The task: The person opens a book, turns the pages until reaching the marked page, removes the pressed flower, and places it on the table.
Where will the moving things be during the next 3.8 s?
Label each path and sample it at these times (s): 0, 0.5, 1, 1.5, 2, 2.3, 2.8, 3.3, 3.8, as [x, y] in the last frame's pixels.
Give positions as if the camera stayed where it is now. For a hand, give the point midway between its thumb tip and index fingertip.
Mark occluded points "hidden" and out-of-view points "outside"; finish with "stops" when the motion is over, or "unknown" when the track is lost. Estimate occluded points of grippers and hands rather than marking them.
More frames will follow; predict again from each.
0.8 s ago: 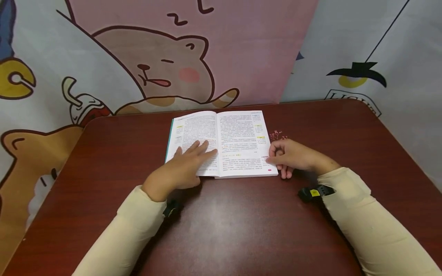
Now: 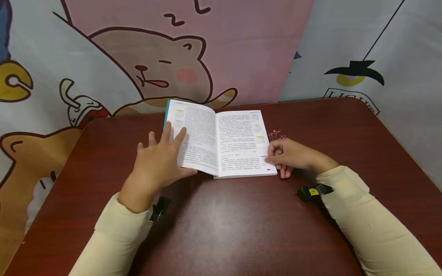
paperback book with teal and white cover: [221, 143] [222, 141] [228, 140] [237, 141] [241, 141] [242, 139] [244, 138] [244, 140] [243, 143]
left hand: [195, 150] [194, 149] [204, 132] [217, 127] [235, 138] [241, 147] [250, 153] [258, 155] [256, 162]
right hand: [273, 161] [273, 161] [273, 162] [273, 162] [273, 162] [274, 162] [275, 161] [275, 157] [283, 162]

